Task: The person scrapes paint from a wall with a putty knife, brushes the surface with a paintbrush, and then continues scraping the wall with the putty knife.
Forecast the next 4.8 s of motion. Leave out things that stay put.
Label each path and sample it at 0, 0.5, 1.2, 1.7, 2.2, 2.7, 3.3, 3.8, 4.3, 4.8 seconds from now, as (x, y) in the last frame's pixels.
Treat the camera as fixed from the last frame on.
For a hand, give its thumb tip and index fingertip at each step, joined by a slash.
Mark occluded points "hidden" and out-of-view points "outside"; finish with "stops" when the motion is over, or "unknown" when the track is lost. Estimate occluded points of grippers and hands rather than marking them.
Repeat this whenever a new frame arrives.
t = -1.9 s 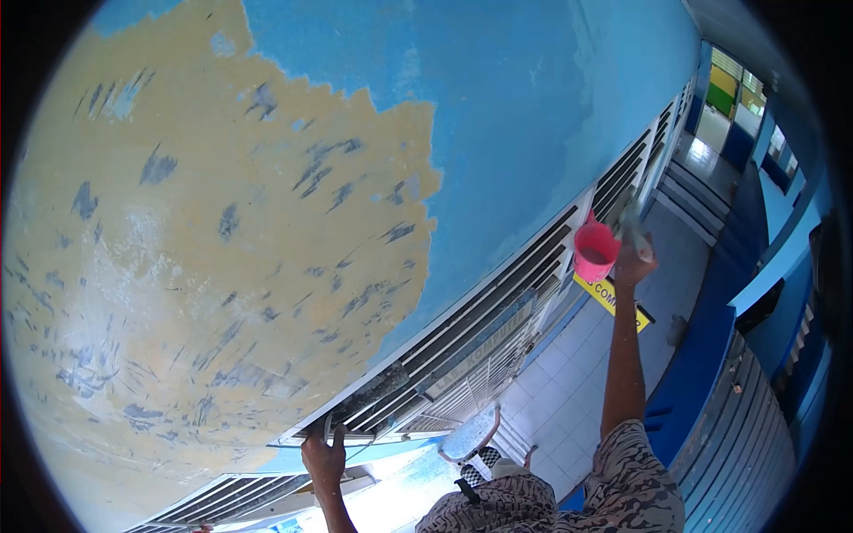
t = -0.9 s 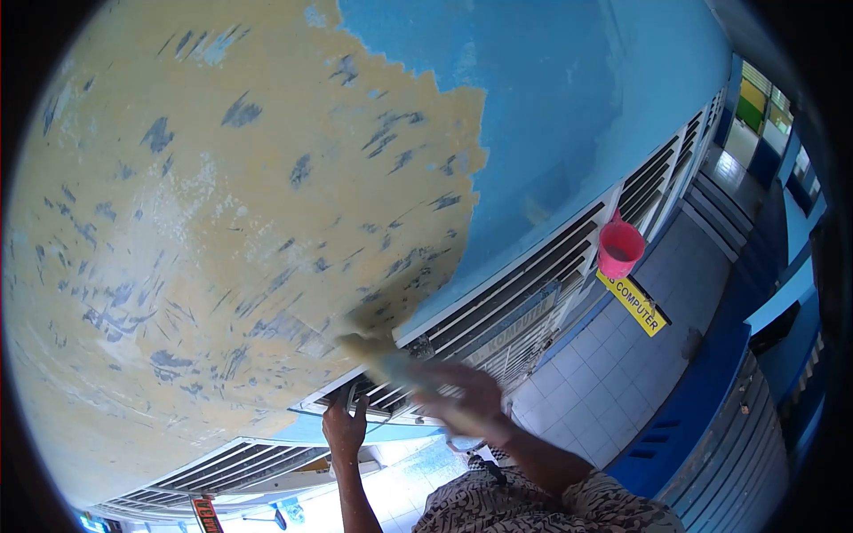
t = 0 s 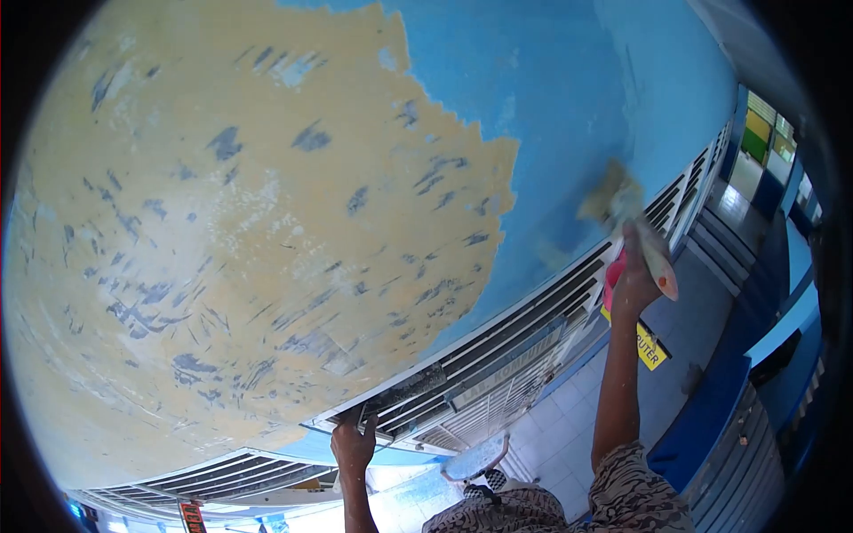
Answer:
wide paintbrush with cream handle: (632, 220) (603, 94) hidden outside outside hidden (34, 267) outside (457, 327) (616, 89)
metal putty knife: (360, 421) (361, 419) (361, 420) (364, 416) (361, 417) (363, 421) (365, 417) (365, 420) (361, 441) (171, 218)
left hand: (375, 418)/(362, 404) (372, 419)/(361, 404) (375, 424)/(363, 406) (373, 420)/(363, 405) (373, 420)/(359, 403) (374, 422)/(362, 407) (375, 420)/(361, 402) (375, 422)/(364, 407) (379, 443)/(367, 415) (204, 223)/(143, 114)
right hand: (612, 237)/(627, 233) (646, 115)/(639, 96) unknown

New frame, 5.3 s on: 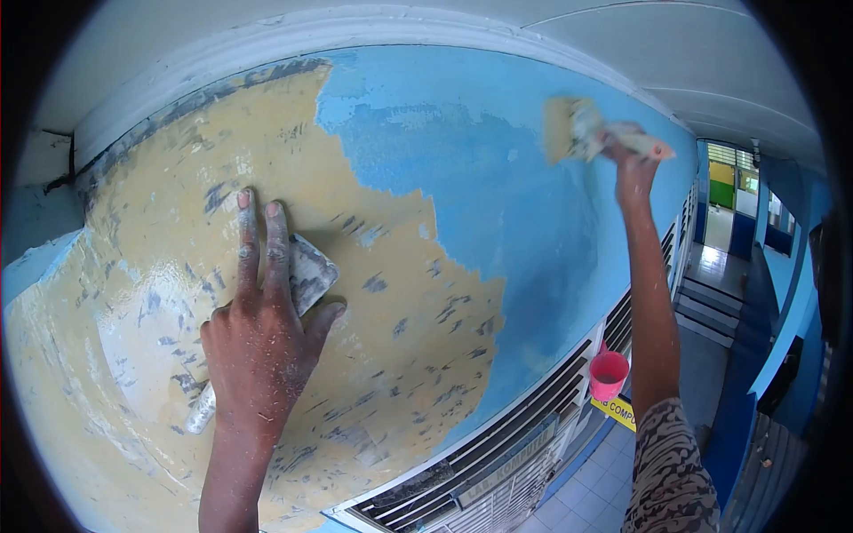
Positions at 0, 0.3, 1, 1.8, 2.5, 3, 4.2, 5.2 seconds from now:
wide paintbrush with cream handle: (596, 133) (461, 170) (625, 263) (608, 329) (564, 348) (550, 389) (625, 325) (452, 472)
left hand: (321, 317)/(273, 203) (323, 317)/(275, 204) (318, 308)/(280, 205) (304, 300)/(283, 209) (309, 282)/(285, 214) (308, 272)/(280, 219) (313, 272)/(286, 227) (318, 278)/(285, 228)
right hand: (604, 136)/(604, 134) (470, 204)/(463, 195) (635, 256)/(638, 254) (619, 320)/(616, 316) (577, 363)/(576, 358) (554, 407)/(551, 392) (614, 339)/(616, 331) (455, 500)/(457, 473)

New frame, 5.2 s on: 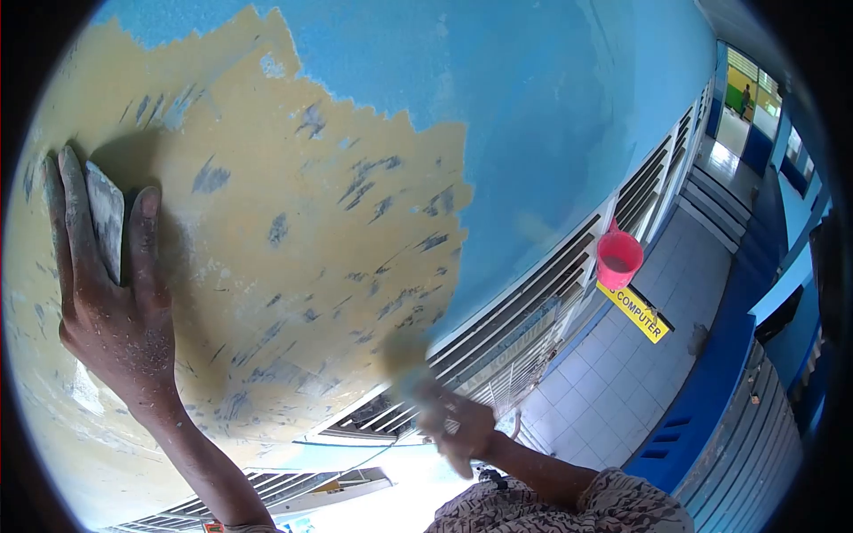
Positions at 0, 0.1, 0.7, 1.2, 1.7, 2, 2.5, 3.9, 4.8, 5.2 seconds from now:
wide paintbrush with cream handle: (422, 393) (423, 396) (412, 399) (423, 409) (631, 249) (627, 248) (624, 257) (638, 255) (631, 258) (631, 258)
metal putty knife: (107, 240) (106, 242) (108, 252) (114, 251) (236, 349) (239, 344) (244, 341) (241, 343) (411, 445) (430, 419)
left hand: (140, 203)/(87, 163) (141, 204)/(85, 160) (140, 208)/(83, 169) (136, 214)/(85, 169) (221, 329)/(191, 268) (223, 326)/(191, 270) (229, 312)/(192, 268) (221, 330)/(191, 270) (402, 436)/(421, 435) (423, 452)/(427, 430)
right hand: (429, 426)/(427, 397) (449, 429)/(437, 403) (440, 433)/(432, 419) (453, 422)/(447, 406) (633, 241)/(640, 242) (625, 237)/(635, 242) (632, 232)/(638, 237) (635, 249)/(652, 253) (426, 465)/(421, 463) (429, 426)/(421, 417)

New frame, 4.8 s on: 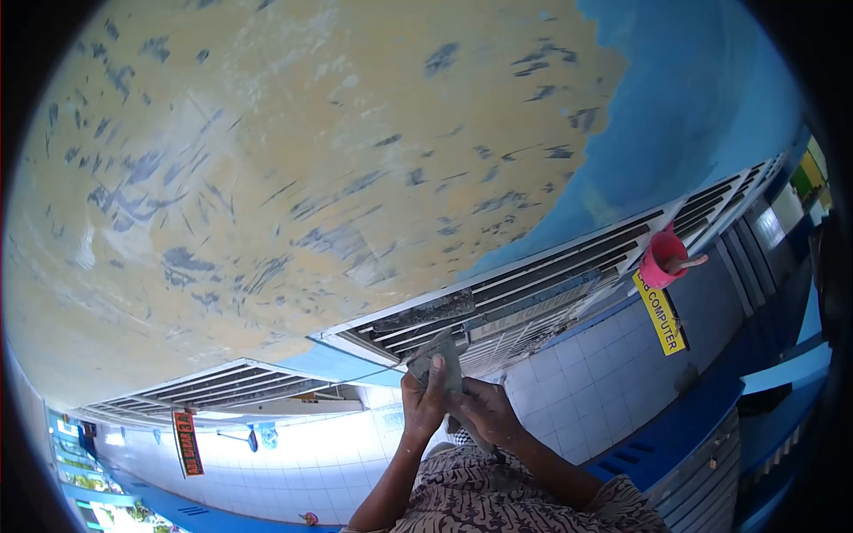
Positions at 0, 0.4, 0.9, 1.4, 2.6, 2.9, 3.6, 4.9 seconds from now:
metal putty knife: (440, 369) (470, 346) (423, 330) (422, 326) (432, 319) (441, 316) (433, 314) (453, 308)
left hand: (435, 357)/(451, 362) (452, 381)/(457, 359) (413, 384)/(409, 380) (410, 378)/(406, 381) (412, 375)/(405, 364) (422, 377)/(416, 369) (412, 370)/(410, 378) (432, 368)/(432, 370)
right hand: (452, 396)/(443, 392) (471, 353)/(461, 341) (433, 311)/(418, 323) (441, 302)/(415, 326) (455, 293)/(422, 333) (463, 293)/(433, 334) (457, 294)/(426, 332) (476, 286)/(444, 324)

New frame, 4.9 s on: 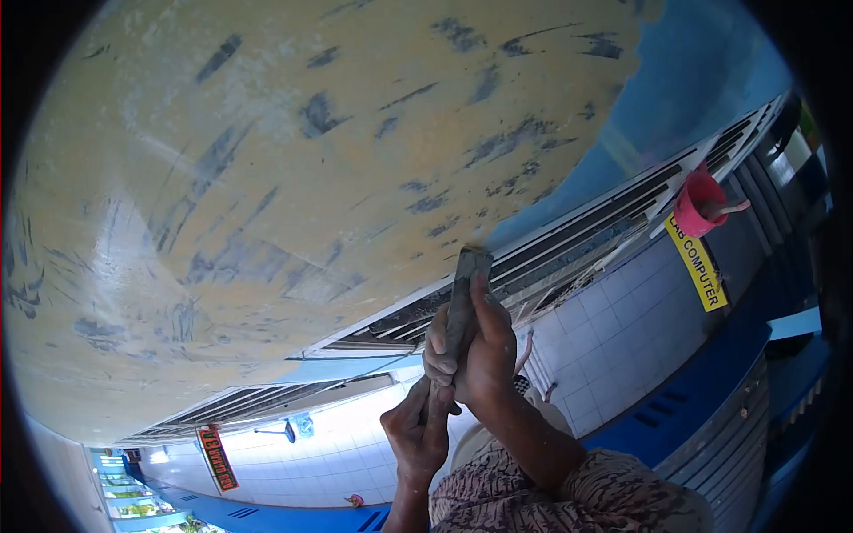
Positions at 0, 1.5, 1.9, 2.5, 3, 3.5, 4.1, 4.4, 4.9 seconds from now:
metal putty knife: (461, 304) (520, 246) (476, 276) (494, 263) (507, 266) (548, 347) (531, 330) (493, 299) (486, 292)
left hand: (442, 385)/(444, 383) (314, 354)/(346, 336) (319, 352)/(346, 327) (335, 329)/(358, 315) (356, 334)/(379, 325) (387, 302)/(257, 258) (384, 299)/(253, 262) (382, 357)/(326, 317) (467, 288)/(467, 284)
right hand: (489, 271)/(449, 330) (503, 256)/(527, 233) (469, 282)/(492, 256) (482, 278)/(512, 261) (487, 278)/(515, 263) (526, 366)/(578, 305) (510, 347)/(558, 282) (469, 321)/(521, 260) (467, 323)/(518, 259)

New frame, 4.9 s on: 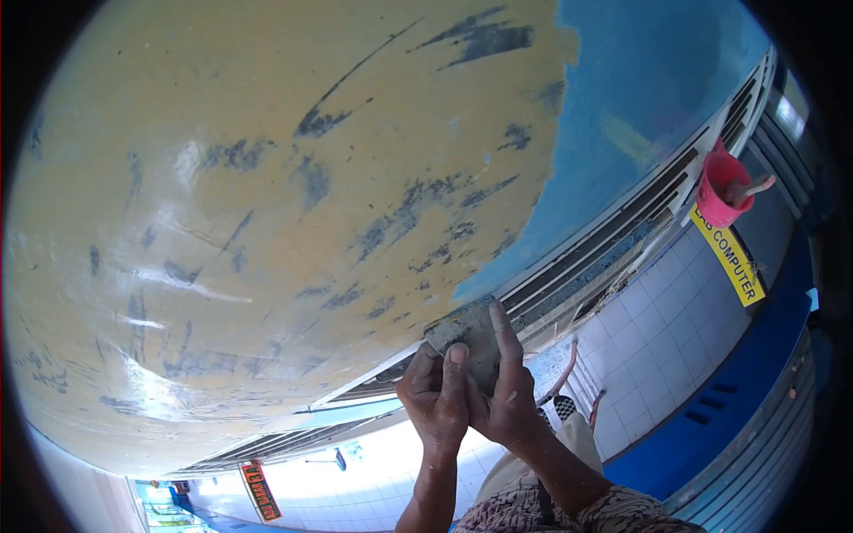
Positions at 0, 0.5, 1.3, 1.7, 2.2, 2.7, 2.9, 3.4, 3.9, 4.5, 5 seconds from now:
metal putty knife: (473, 346) (472, 345) (463, 350) (461, 342) (454, 354) (461, 341) (461, 346) (469, 335) (457, 342) (457, 326) (465, 331)
left hand: (450, 346)/(454, 337) (455, 343)/(464, 350) (445, 348)/(457, 354) (444, 350)/(453, 356) (433, 358)/(441, 362) (445, 347)/(448, 360) (439, 351)/(447, 365) (449, 339)/(452, 361) (438, 341)/(447, 359) (439, 334)/(450, 358) (442, 331)/(451, 351)
right hand: (457, 379)/(505, 307) (459, 379)/(492, 312) (453, 383)/(483, 316) (452, 383)/(485, 312) (441, 391)/(476, 323) (449, 381)/(489, 310) (446, 384)/(489, 315) (453, 378)/(497, 304) (446, 380)/(484, 304) (443, 381)/(484, 298) (450, 379)/(495, 295)

